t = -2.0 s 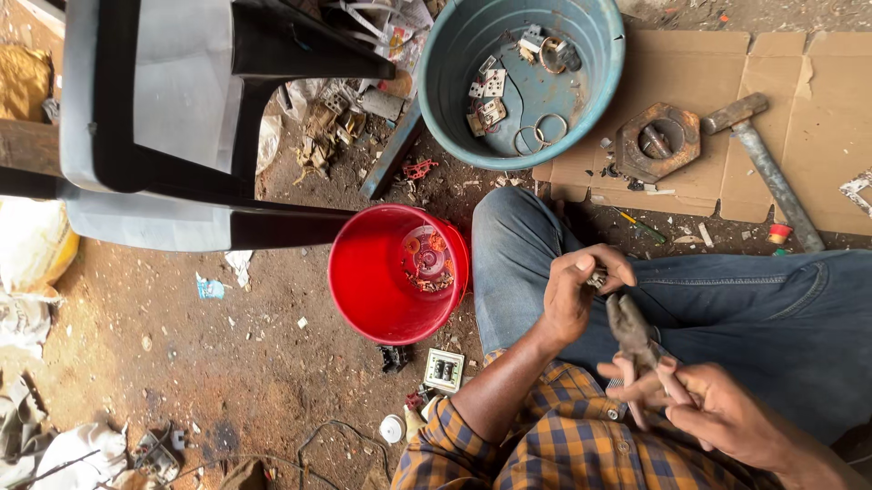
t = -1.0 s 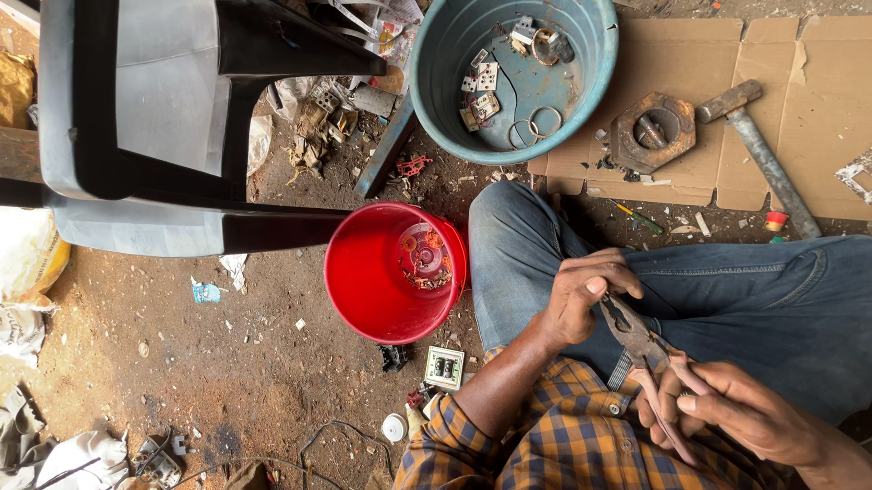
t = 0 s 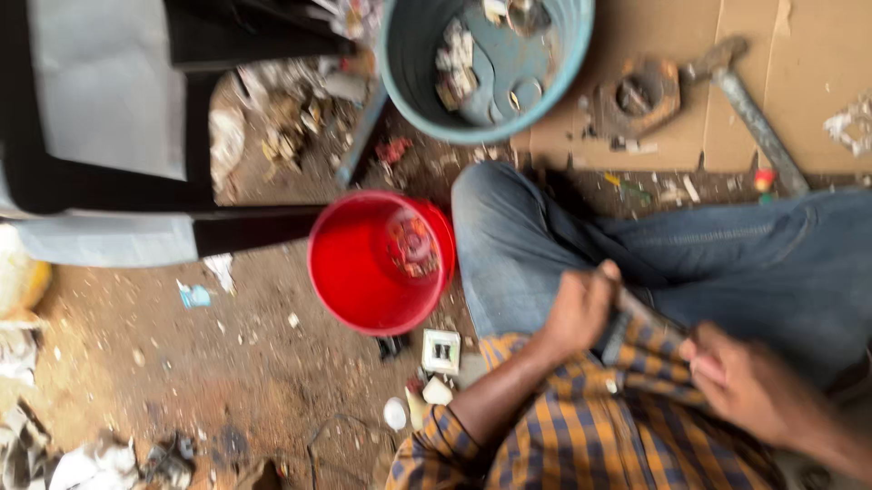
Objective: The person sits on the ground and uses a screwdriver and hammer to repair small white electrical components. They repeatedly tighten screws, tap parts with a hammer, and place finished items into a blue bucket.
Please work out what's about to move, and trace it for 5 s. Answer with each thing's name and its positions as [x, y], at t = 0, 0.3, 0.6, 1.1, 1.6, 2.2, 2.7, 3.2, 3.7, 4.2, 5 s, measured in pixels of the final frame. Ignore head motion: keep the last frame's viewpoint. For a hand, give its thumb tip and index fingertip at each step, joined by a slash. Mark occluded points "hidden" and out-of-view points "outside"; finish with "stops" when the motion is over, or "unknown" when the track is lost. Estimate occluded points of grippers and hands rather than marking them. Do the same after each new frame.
red-handled pliers: [670, 333] [682, 330] [672, 329] [599, 326] [591, 335] [670, 270] [686, 256] [697, 233] [687, 185] stops
yellow and green screwdriver: [625, 186] [625, 186] [625, 186] [625, 186] [625, 186] [625, 186] [625, 186] [625, 186] [625, 186] [625, 186] [635, 206]
small white electrical component: hidden [604, 298] [579, 290] [518, 313] [505, 312] [413, 283] [588, 195] hidden hidden hidden hidden
left hand: [609, 262]/[611, 297] [609, 278]/[633, 287] [605, 291]/[612, 288] [535, 305]/[543, 295] [529, 310]/[535, 300] [378, 264]/[406, 242] [564, 171]/[599, 150] [662, 27]/[648, 6] [515, 46]/[501, 28] [513, 58]/[508, 23] [516, 46]/[519, 38]
right hand: [686, 358]/[694, 349] [695, 362]/[709, 345] [689, 360]/[692, 330] [618, 349]/[612, 339] [612, 357]/[607, 353] [681, 304]/[656, 289] [689, 286]/[669, 272] [694, 267]/[674, 251] [693, 215]/[704, 196] [636, 219]/[639, 195] [642, 229]/[645, 212]

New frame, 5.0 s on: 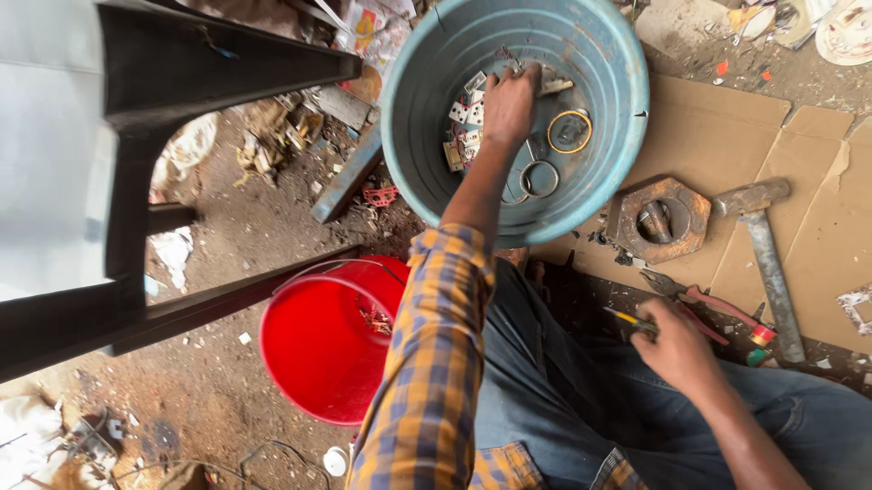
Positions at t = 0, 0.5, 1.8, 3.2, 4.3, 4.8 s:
yellow and green screwdriver: [635, 321] [641, 373] outside outside outside outside
left hand: [529, 86]/[534, 75] [541, 72]/[544, 60] [484, 477]/[514, 470] [476, 459]/outside [541, 419]/[570, 451] [580, 428]/[570, 455]
right hand: [637, 335]/[644, 316] [644, 375]/[650, 359] outside outside outside/[600, 481] outside/[612, 460]

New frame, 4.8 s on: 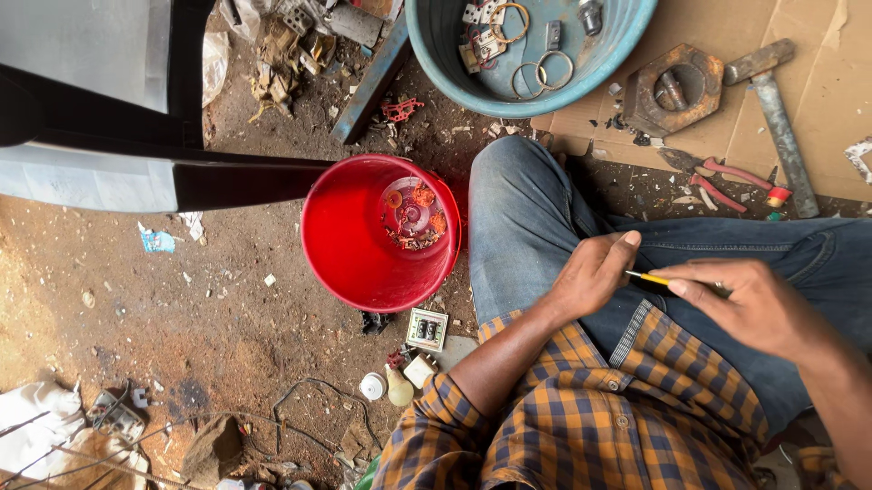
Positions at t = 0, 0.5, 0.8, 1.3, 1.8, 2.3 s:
yellow and green screwdriver: [670, 282] [719, 303] [693, 299] [675, 289] [673, 285] [664, 286]
left hand: [630, 231]/[618, 273] [606, 207]/[615, 253] [608, 206]/[618, 255] [617, 209]/[628, 260] [616, 212]/[630, 259] [615, 221]/[625, 263]
right hand: [673, 289]/[656, 273] [713, 314]/[701, 285] [681, 311]/[675, 278] [676, 307]/[666, 280] [667, 299]/[660, 274] [654, 289]/[656, 287]

